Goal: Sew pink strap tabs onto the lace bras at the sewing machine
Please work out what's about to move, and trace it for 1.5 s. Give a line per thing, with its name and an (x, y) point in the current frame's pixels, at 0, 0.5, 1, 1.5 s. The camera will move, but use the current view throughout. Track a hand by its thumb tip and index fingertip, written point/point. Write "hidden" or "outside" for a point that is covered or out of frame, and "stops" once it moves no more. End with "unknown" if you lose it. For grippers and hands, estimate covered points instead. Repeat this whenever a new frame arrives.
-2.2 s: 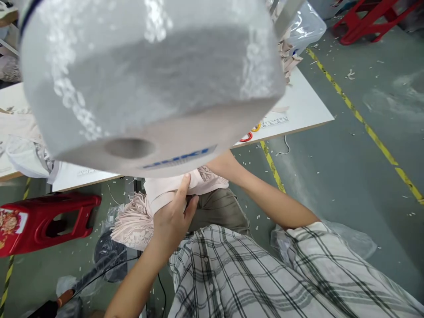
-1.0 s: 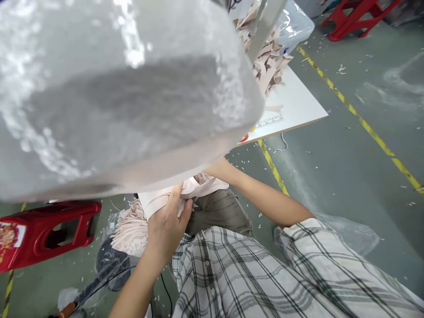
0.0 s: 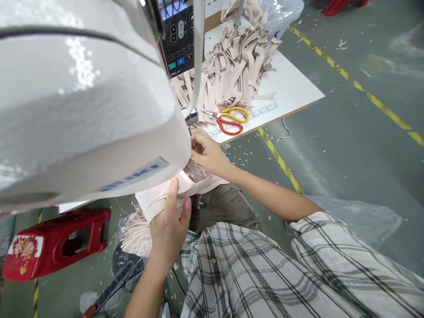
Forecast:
pink lace bra: (182, 185) (182, 186) (187, 186) (183, 200)
left hand: (186, 200)/(174, 180) (184, 200)/(169, 182) (182, 197)/(166, 180) (207, 217)/(183, 193)
right hand: (183, 150)/(183, 147) (194, 147)/(194, 147) (194, 153)/(193, 154) (195, 193)/(198, 185)

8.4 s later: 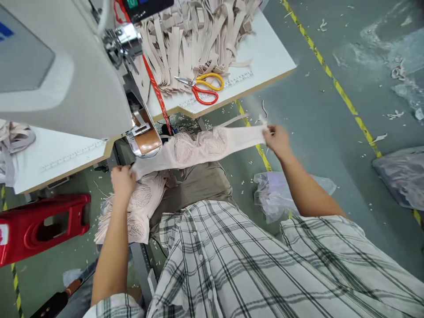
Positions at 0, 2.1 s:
pink lace bra: (197, 147) (177, 173)
left hand: (131, 169)/(129, 165) (165, 165)/(171, 158)
right hand: (262, 125)/(265, 126) (157, 29)/(160, 41)

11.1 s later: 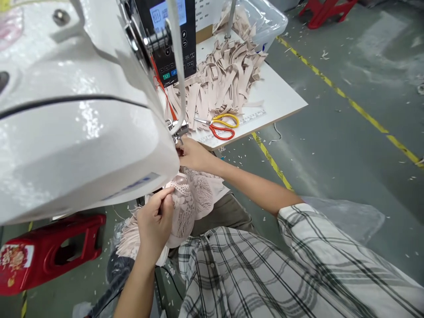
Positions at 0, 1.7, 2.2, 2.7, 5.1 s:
pink lace bra: (189, 200) (184, 198) (186, 199) (186, 198) (191, 224)
left hand: (168, 197)/(173, 189) (165, 191)/(169, 185) (166, 191)/(169, 184) (165, 192)/(169, 184) (186, 212)/(186, 222)

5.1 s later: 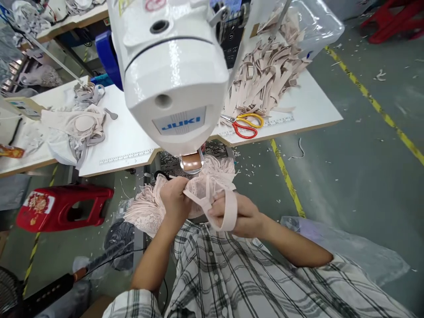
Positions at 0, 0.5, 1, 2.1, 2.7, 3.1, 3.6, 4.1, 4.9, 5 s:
pink lace bra: (202, 193) (218, 206) (206, 183) (206, 201) (206, 209) (205, 201) (205, 198) (212, 196) (209, 195) (209, 193)
pink strap: (229, 210) hidden hidden (207, 191) (200, 194) (201, 195) (199, 193) (206, 182) stops
left hand: (199, 184)/(196, 193) (203, 211)/(202, 215) (172, 179)/(173, 173) (197, 196)/(204, 192) (196, 197)/(198, 200) (196, 188)/(197, 189) (197, 186)/(196, 191) (200, 189)/(202, 187) (202, 183)/(205, 185) (201, 181)/(201, 186)

